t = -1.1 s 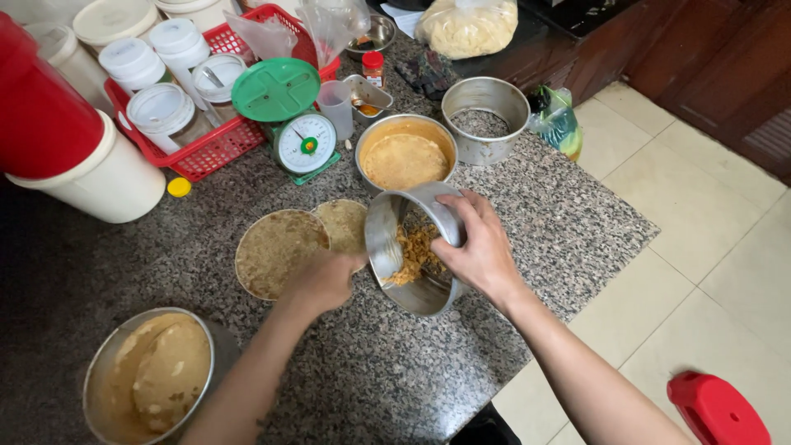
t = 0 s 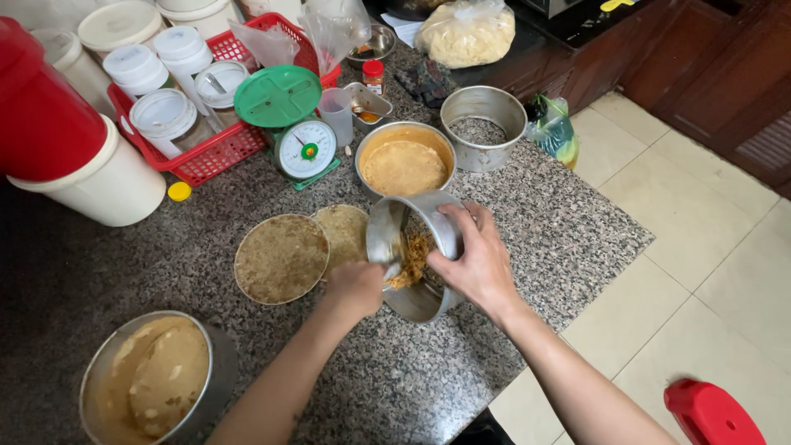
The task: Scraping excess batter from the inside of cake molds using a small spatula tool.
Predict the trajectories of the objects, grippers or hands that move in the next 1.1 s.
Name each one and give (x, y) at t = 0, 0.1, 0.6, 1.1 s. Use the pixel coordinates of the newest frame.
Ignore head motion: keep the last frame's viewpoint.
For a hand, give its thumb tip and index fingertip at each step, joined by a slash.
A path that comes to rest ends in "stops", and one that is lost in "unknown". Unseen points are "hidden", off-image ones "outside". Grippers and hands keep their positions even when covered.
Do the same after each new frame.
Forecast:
left hand: (373, 271)/(370, 270) (373, 278)/(373, 277) (373, 283)/(371, 281) (353, 279)/(371, 272)

